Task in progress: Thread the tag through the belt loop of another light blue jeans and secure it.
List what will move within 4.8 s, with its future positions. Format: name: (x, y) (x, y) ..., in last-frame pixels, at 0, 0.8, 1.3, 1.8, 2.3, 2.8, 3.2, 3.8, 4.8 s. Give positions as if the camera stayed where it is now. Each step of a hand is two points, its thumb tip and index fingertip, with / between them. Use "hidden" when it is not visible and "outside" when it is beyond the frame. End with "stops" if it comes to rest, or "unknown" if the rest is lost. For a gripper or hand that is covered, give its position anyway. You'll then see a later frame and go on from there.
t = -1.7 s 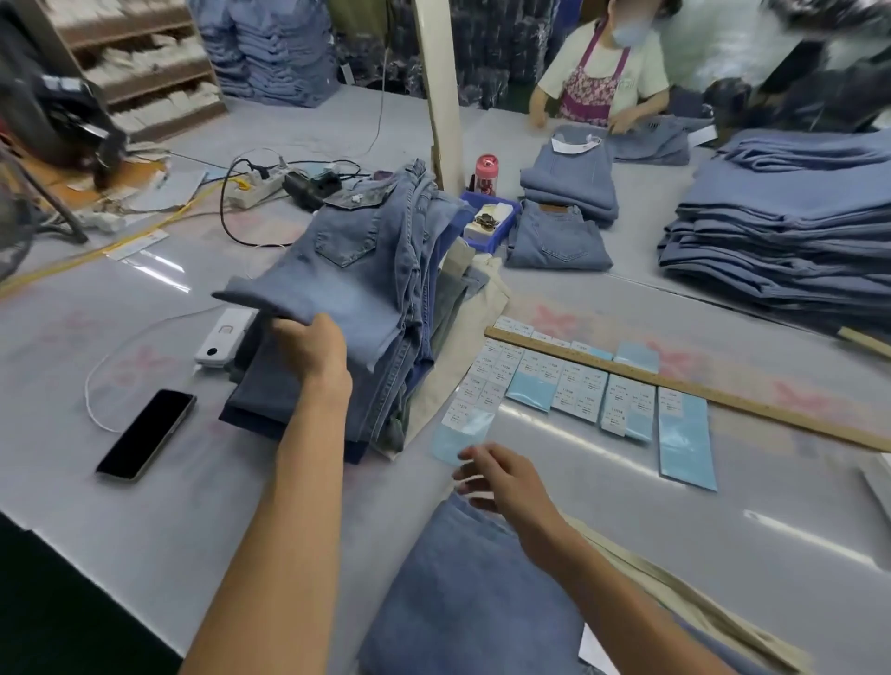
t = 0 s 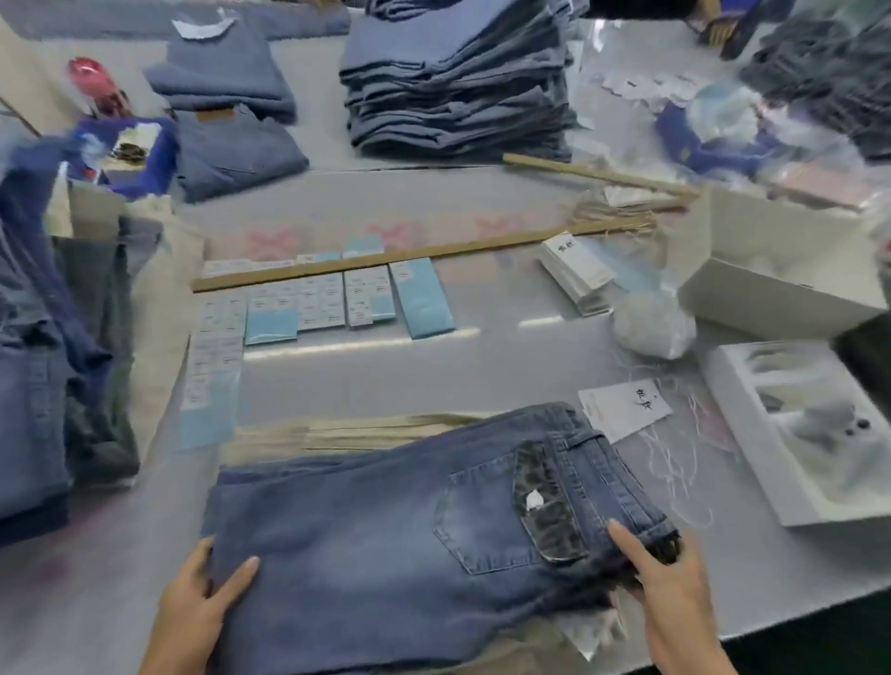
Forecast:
light blue jeans with camouflage pocket flap: (425, 543) (406, 538) (423, 530) (415, 511) (421, 515) (415, 506) (422, 504) (405, 518) (407, 547)
left hand: (252, 568)/(229, 549) (577, 474)/(569, 419) (559, 483)/(558, 496) (527, 497)/(547, 500) (572, 506)/(544, 503) (534, 468)/(545, 479) (565, 576)/(555, 523) (497, 499)/(510, 515) (495, 486)/(514, 486)
right hand: (602, 525)/(624, 507) (548, 607)/(537, 564) (589, 605)/(572, 576) (601, 568)/(596, 551) (566, 589)/(546, 514) (574, 584)/(551, 559) (545, 553)/(566, 525) (543, 652)/(543, 606) (486, 528)/(500, 518)

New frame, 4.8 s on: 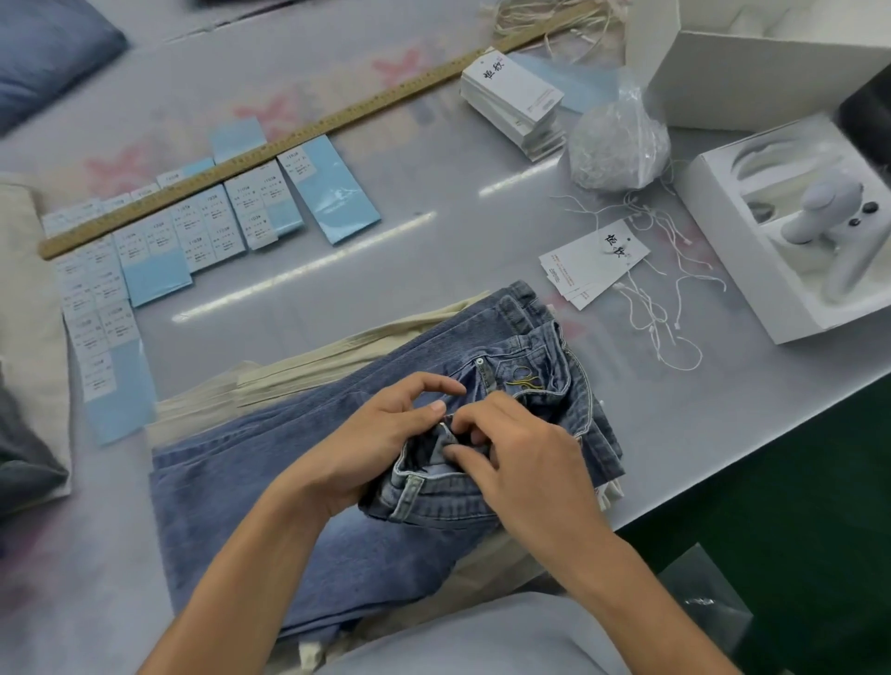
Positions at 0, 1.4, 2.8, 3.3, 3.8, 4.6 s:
light blue jeans with camouflage pocket flap: (355, 494) (370, 486) (269, 480) stops
left hand: (445, 400)/(468, 392) (362, 327)/(367, 298) unknown
right hand: (440, 450)/(454, 435) (581, 419)/(594, 402) unknown

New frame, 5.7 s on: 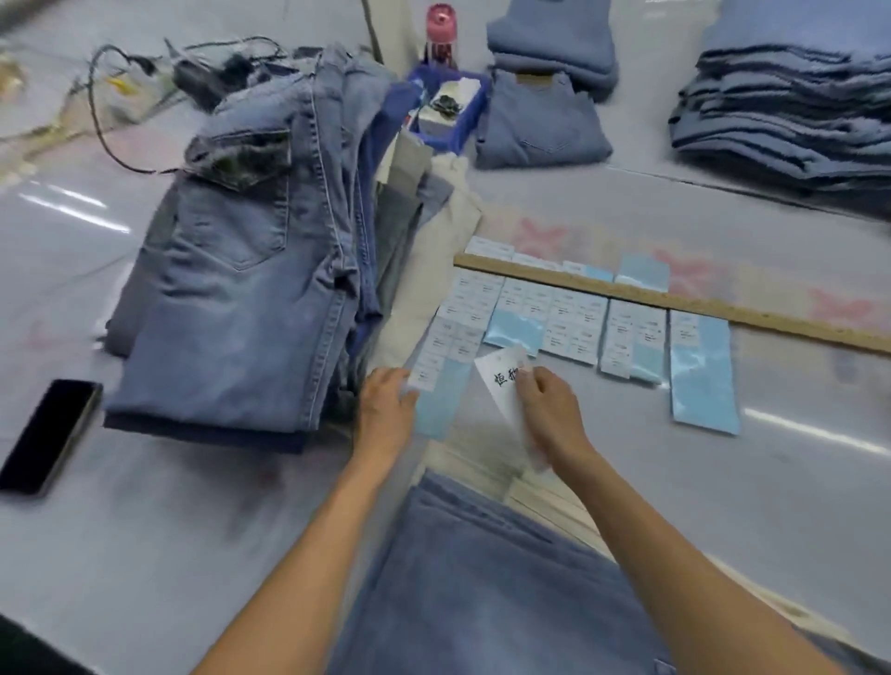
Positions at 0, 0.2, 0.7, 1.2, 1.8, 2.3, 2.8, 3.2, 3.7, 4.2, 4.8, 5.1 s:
white paper hang tag: (512, 397) (468, 406) (474, 432) (473, 435) (474, 436) (474, 437) (475, 436) (477, 438) (565, 586) (558, 601) (564, 609) (566, 599)
small white sticker label: (425, 372) (425, 372) (425, 372) (425, 372) (429, 364) (429, 366) (426, 348) (424, 313) (532, 421) (560, 595) (562, 602) (554, 600)
left hand: (408, 400)/(409, 382) (421, 407)/(419, 378) (432, 389)/(422, 381) (423, 383)/(421, 382) (425, 389)/(427, 382) (421, 382)/(424, 382) (412, 339)/(415, 346) (410, 308)/(414, 313) (505, 431)/(503, 442) (538, 621)/(542, 614) (557, 664)/(557, 626) outside/(559, 611)
right hand: (527, 371)/(519, 400) (462, 361)/(475, 392) (449, 404)/(444, 384) (451, 409)/(445, 384) (451, 416)/(445, 398) (453, 419)/(445, 399) (452, 413)/(440, 394) (466, 417)/(457, 390) (596, 566)/(608, 569) (606, 573)/(606, 562) (627, 583)/(629, 547) (562, 650)/(565, 586)

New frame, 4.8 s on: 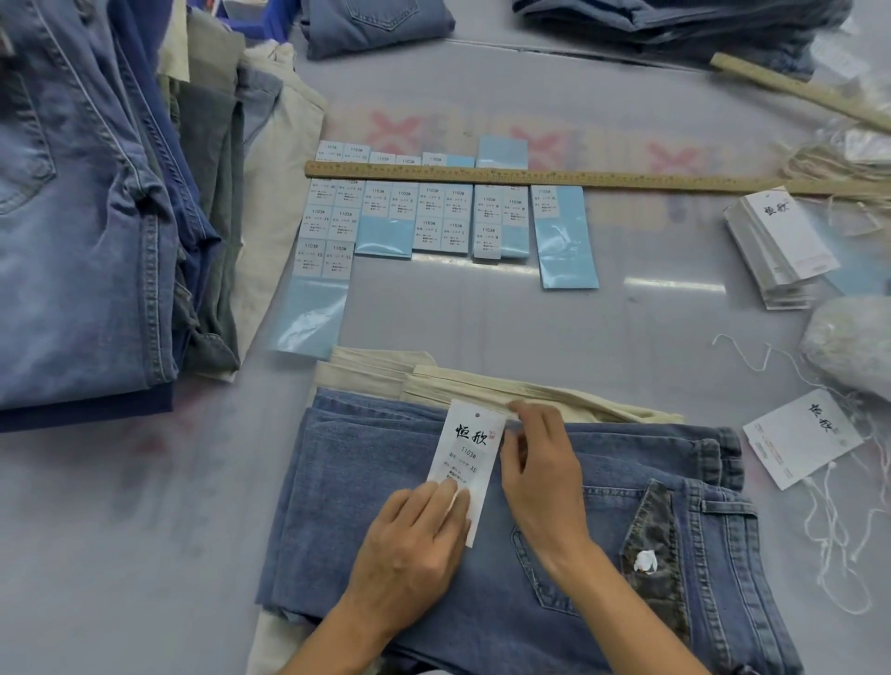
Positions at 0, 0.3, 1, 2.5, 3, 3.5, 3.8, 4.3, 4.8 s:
white paper hang tag: (464, 470) (465, 462) (446, 475) (667, 488) (668, 491) (670, 491) (717, 509) (684, 504) (687, 503)
small white sticker label: (462, 466) (457, 467) (447, 470) (670, 485) (670, 489) (671, 487) (720, 506) (679, 500) (688, 505)
white tag string: hidden hidden hidden (811, 460) outside outside (873, 440) (708, 496) (744, 452)
left hand: (464, 515)/(461, 486) (461, 526)/(461, 474) (451, 469)/(426, 441) (668, 447)/(695, 447) (668, 452)/(697, 459) (665, 451)/(698, 458) (751, 458)/(763, 475) (735, 468)/(725, 467) (726, 476)/(728, 476)
right hand: (512, 432)/(510, 403) (464, 502)/(464, 452) (808, 457)/(801, 437) (815, 448)/(823, 441) outside outside outside (685, 536)/(690, 524) (774, 461)/(784, 453)

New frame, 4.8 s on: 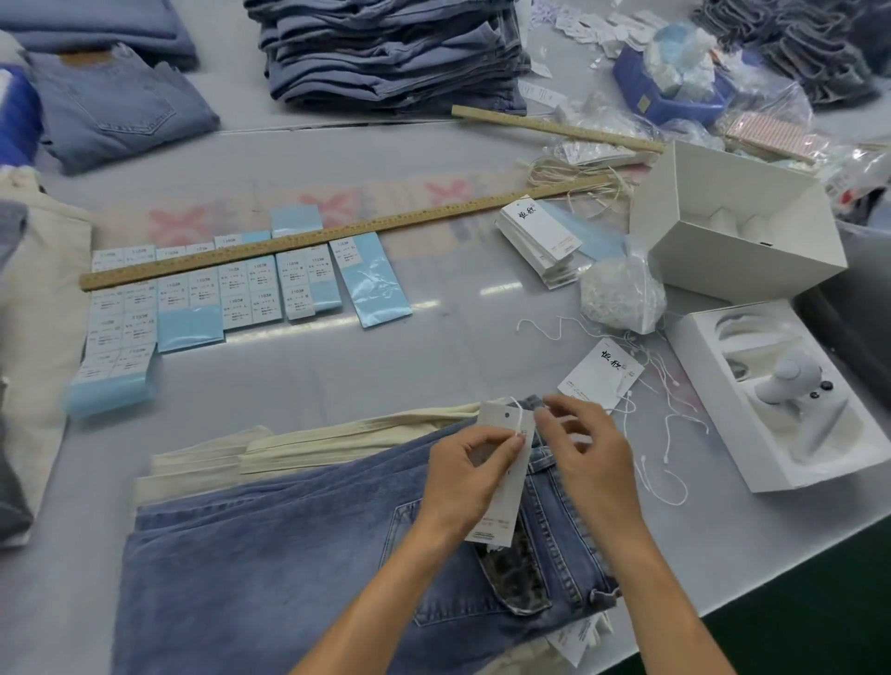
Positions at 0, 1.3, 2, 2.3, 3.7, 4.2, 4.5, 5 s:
white paper hang tag: (501, 473) (459, 483) (451, 494) (458, 507) (536, 458) (588, 465) (620, 469) (601, 461)
small white sticker label: (501, 475) (461, 477) (453, 487) (456, 493) (536, 461) hidden hidden hidden
white tag string: (522, 413) (465, 422) (461, 424) (459, 431) (573, 524) (668, 411) (550, 463) (544, 454)
left hand: (521, 438)/(523, 437) (456, 428)/(470, 412) (445, 430)/(457, 420) (449, 428)/(461, 419) (514, 440)/(524, 441) (566, 478)/(586, 452) (547, 448)/(542, 449) (529, 454)/(543, 450)
right hand: (539, 412)/(541, 403) (475, 420)/(472, 435) (466, 422)/(466, 439) (463, 426)/(464, 441) (581, 549)/(593, 558) (699, 395)/(697, 395) (545, 478)/(546, 490) (545, 460)/(542, 451)

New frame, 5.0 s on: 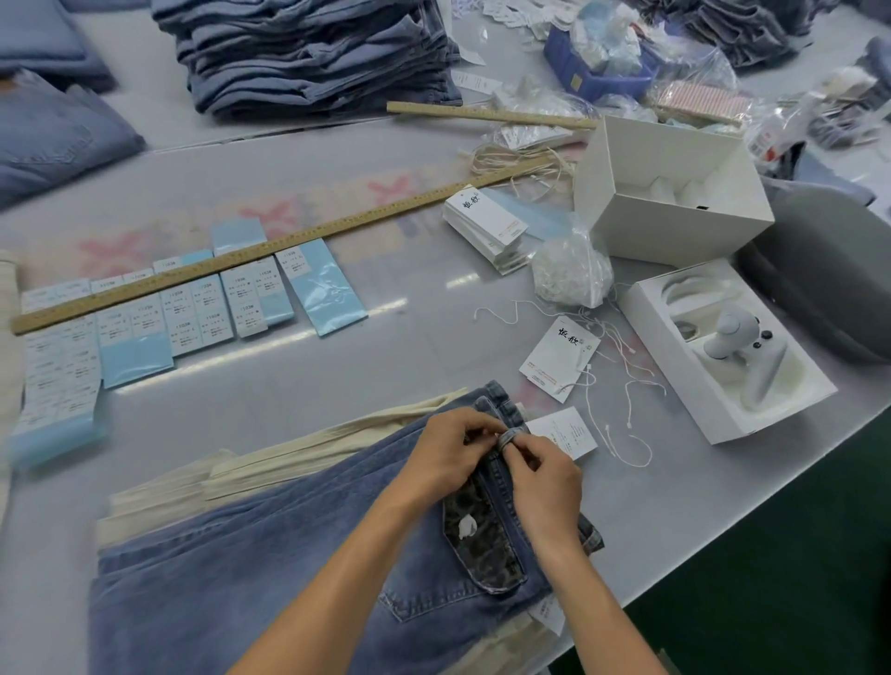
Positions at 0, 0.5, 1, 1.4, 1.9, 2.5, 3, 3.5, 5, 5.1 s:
white paper hang tag: (561, 436) (557, 452) (548, 468) (581, 492) (535, 511) (539, 517) (538, 519) (535, 519) (536, 529) (535, 519)
small white sticker label: hidden hidden hidden (575, 485) (558, 494) (537, 506) (533, 508) (533, 509) (533, 518) (532, 507)
white tag string: (507, 437) (478, 395) (484, 399) (491, 406) (503, 412) (527, 436) (526, 441) (523, 443) (519, 454) (524, 443)
left hand: (493, 439)/(505, 433) (437, 364)/(443, 367) (448, 366)/(455, 362) (465, 370)/(474, 366) (499, 381)/(506, 373) (523, 447)/(528, 430) (519, 439)/(518, 429) (518, 437)/(516, 428) (497, 465)/(514, 434) (492, 455)/(510, 422)
right hand: (509, 442)/(505, 434) (568, 444)/(564, 420) (528, 468)/(530, 434) (549, 419)/(542, 406) (518, 463)/(527, 454) (544, 453)/(546, 442) (535, 455)/(533, 440) (531, 445)/(529, 435) (536, 487)/(545, 443) (535, 486)/(546, 442)

